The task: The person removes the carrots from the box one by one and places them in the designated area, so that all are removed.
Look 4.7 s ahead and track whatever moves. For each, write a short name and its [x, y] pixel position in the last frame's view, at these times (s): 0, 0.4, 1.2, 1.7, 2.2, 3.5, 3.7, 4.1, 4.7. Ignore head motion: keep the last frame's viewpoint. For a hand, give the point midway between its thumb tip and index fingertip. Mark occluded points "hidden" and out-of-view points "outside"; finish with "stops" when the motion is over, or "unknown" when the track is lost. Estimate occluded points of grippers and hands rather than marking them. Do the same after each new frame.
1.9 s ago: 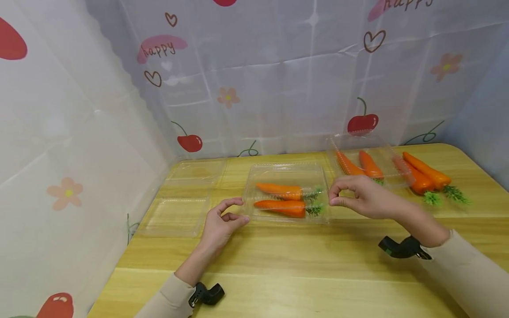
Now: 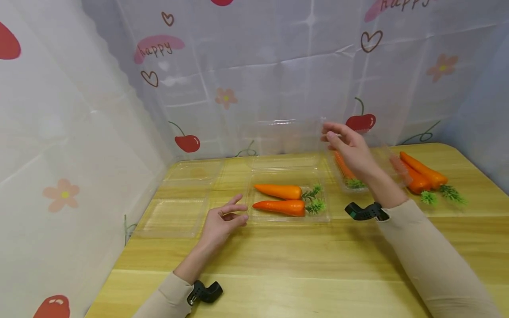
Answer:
right hand: [326, 130] [327, 128] [319, 143] [312, 155] [311, 159] [287, 169] [284, 173] [282, 181] [282, 188]

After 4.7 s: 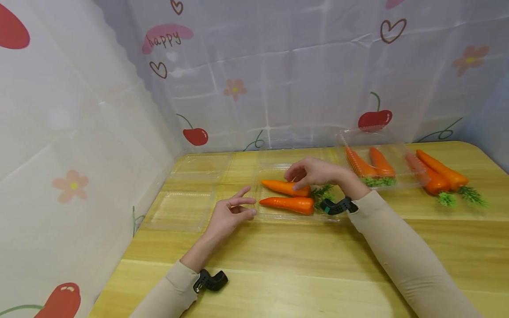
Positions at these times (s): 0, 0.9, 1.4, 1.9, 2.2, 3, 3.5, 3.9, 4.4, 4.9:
orange toy carrot: [289, 188] [289, 188] [289, 188] [288, 180] [290, 173] [316, 169] [335, 171] [350, 166] [382, 158] [414, 154]
right hand: [291, 185] [289, 189] [290, 189] [290, 180] [293, 173] [318, 169] [338, 171] [352, 166] [382, 157] [418, 153]

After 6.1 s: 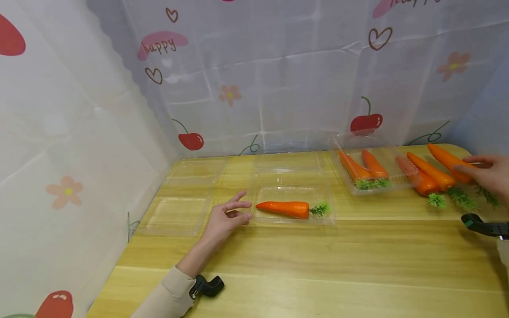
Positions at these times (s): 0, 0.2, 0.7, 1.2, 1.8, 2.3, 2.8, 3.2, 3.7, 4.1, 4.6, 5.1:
orange toy carrot: [451, 163] [448, 166] [443, 169] [449, 173] stops
right hand: [467, 162] [466, 165] [461, 170] [460, 165] [443, 149] [410, 145] [368, 152] [346, 165] [325, 180] [310, 192] [296, 195] [289, 201]

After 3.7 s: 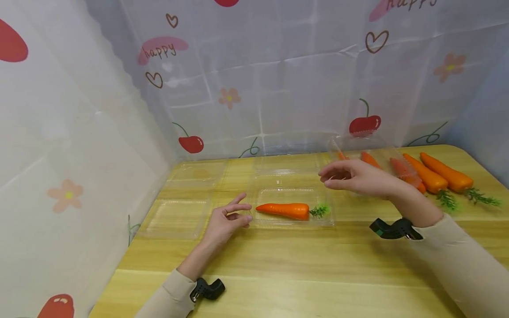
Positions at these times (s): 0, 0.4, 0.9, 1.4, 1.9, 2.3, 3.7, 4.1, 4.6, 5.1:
red-orange toy carrot: [287, 210] [287, 210] [287, 210] [287, 210] [285, 210] [286, 208] [306, 185] [327, 179] [361, 161] [394, 151]
right hand: [324, 181] [310, 193] [296, 196] [290, 203] [289, 209] [290, 208] [311, 188] [332, 180] [366, 162] [402, 152]

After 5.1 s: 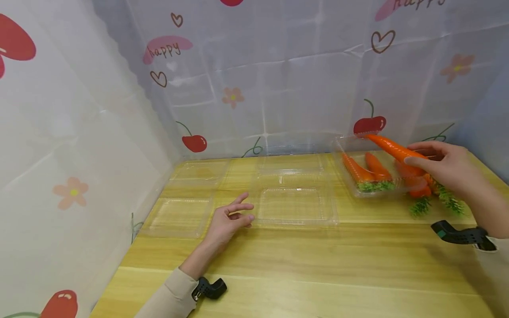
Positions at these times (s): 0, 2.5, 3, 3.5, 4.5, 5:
red-orange toy carrot: [399, 153] hidden [475, 175] stops

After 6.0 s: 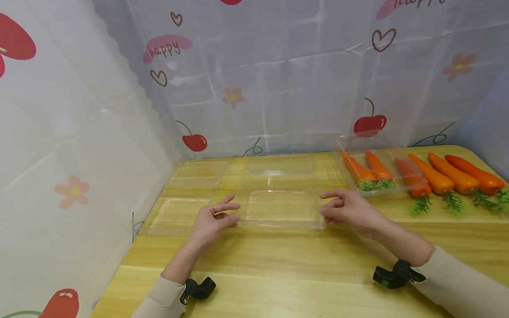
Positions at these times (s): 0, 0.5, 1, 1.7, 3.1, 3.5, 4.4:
clear plastic clamshell box: [280, 192] [264, 192] [255, 194] stops
clear plastic box with two carrots: [375, 164] [375, 164] [375, 164] [375, 164] [375, 164] [376, 164] [370, 175]
left hand: [241, 212] [224, 211] [214, 213] [211, 209] [273, 211] [292, 208] [311, 201]
right hand: [321, 204] [305, 205] [295, 207] [293, 211] [363, 199] [370, 193] [381, 204]

